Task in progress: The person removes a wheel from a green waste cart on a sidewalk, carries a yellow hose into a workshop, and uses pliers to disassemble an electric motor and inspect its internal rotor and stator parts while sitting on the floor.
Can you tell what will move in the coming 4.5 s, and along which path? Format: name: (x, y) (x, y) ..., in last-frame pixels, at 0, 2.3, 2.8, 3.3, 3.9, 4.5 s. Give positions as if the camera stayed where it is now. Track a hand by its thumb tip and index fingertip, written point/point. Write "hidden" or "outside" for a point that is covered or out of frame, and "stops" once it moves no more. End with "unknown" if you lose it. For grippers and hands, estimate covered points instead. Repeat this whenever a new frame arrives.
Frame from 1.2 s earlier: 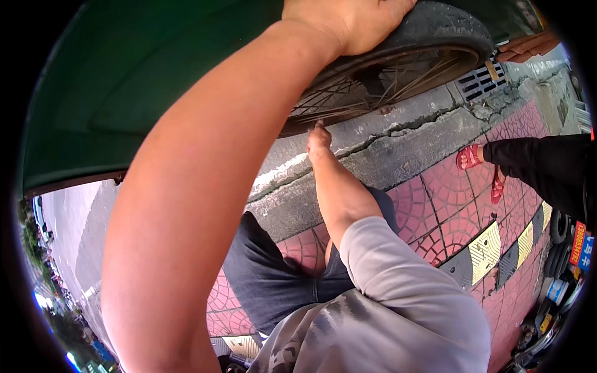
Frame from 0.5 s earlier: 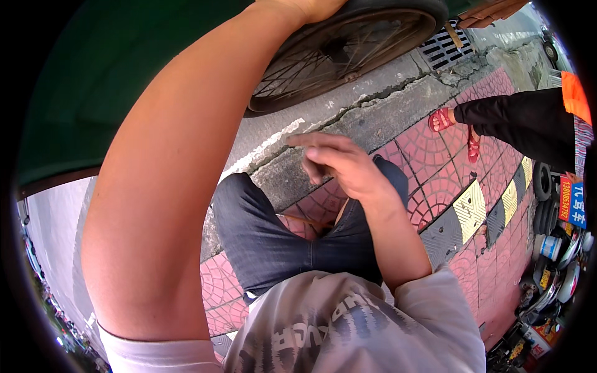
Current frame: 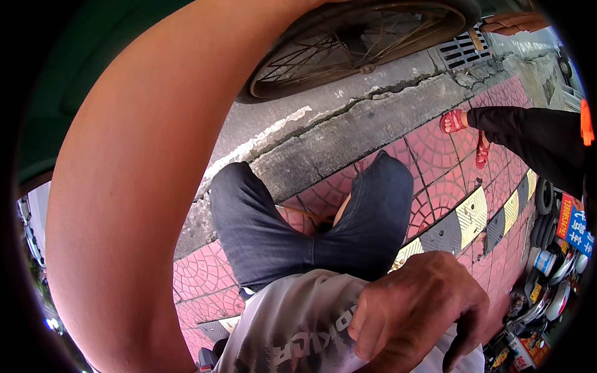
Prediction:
yellow air hose with metal nozzle: (300, 212) (300, 212) (300, 212) (300, 212) (297, 214) (526, 290)
right hand: (458, 372)/outside (314, 100)/(300, 78) (301, 113)/(299, 87) (286, 197)/(286, 169) (295, 216)/(297, 214) (498, 258)/(495, 251)

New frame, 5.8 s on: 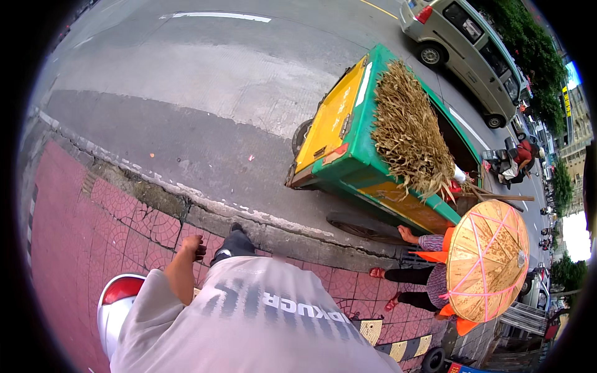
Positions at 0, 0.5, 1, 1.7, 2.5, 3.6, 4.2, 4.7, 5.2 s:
yellow air hose with metal nozzle: hidden hidden hidden hidden (326, 57) (331, 71) (273, 44) (274, 12) (308, 4)
left hand: (199, 235)/(200, 242) (179, 163)/(180, 172) (207, 90)/(203, 99) (278, 40)/(273, 44) (320, 52)/(317, 50) (348, 60)/(343, 59) (307, 47)/(305, 45) (264, 24)/(259, 26) (284, 6)/(279, 10)
right hand: (344, 312)/(335, 319) (301, 225)/(293, 236) (280, 198)/(277, 210) (276, 142)/(267, 148) (295, 90)/(287, 96) (301, 107)/(290, 110) (251, 84)/(240, 89) (266, 51)/(256, 59) (297, 29)/(288, 35)

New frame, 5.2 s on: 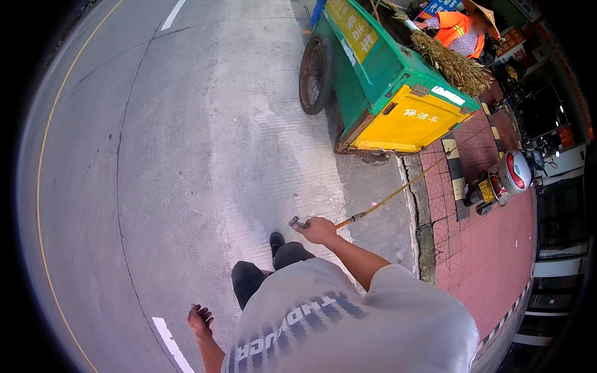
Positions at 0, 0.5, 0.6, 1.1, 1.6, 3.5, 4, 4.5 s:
yellow air hose with metal nozzle: (354, 218) (360, 201) (361, 197) (345, 193) (341, 166) hidden hidden (402, 85)
left hand: (193, 306)/(201, 307) (168, 295)/(176, 300) (145, 269)/(153, 274) (155, 159)/(155, 166) (165, 123)/(162, 128) (315, 96)/(314, 103) (318, 90)/(321, 97) (313, 97)/(319, 104)
right hand: (294, 228)/(310, 234) (334, 196)/(336, 203) (335, 198)/(338, 205) (317, 196)/(318, 203) (312, 163)/(313, 171) (434, 116)/(445, 112) unknown

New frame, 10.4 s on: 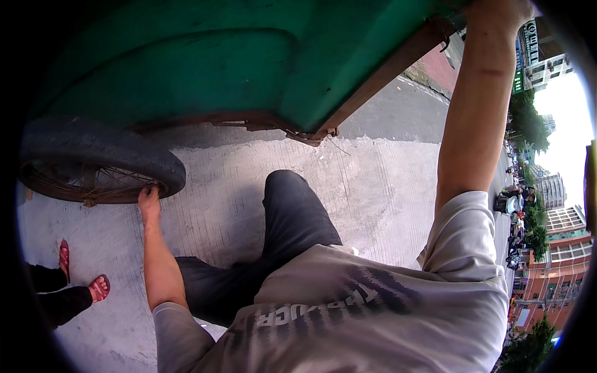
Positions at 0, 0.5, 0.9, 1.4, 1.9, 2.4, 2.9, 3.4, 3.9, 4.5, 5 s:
yellow air hose with metal nozzle: hidden hidden hidden (351, 119) (241, 145) (230, 126) (171, 140) (153, 172) (153, 173) (146, 167) (146, 164)
left hand: (154, 184)/(157, 187) (155, 186)/(156, 187) (148, 188)/(149, 189) (130, 189)/(131, 187) (122, 184)/(127, 182) (128, 189)/(133, 188) (148, 186)/(152, 186) (149, 182)/(149, 182) (152, 182)/(152, 183) (150, 183)/(155, 184) (146, 180)/(155, 186)

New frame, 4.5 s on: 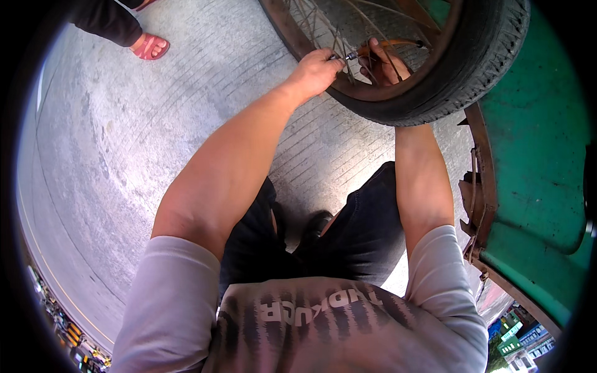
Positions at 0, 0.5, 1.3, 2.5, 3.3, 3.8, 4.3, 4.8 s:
left hand: (342, 62)/(340, 69) (343, 55)/(338, 70) (348, 64)/(335, 71) (352, 67)/(337, 73) (354, 70)/(339, 72) stops
right hand: (380, 52)/(365, 43) (375, 59)/(369, 39) (378, 44)/(370, 45) (380, 50)/(376, 51) (377, 46)/(373, 54) (386, 56)/(375, 46) (379, 56)/(372, 51) (385, 53)/(379, 49)

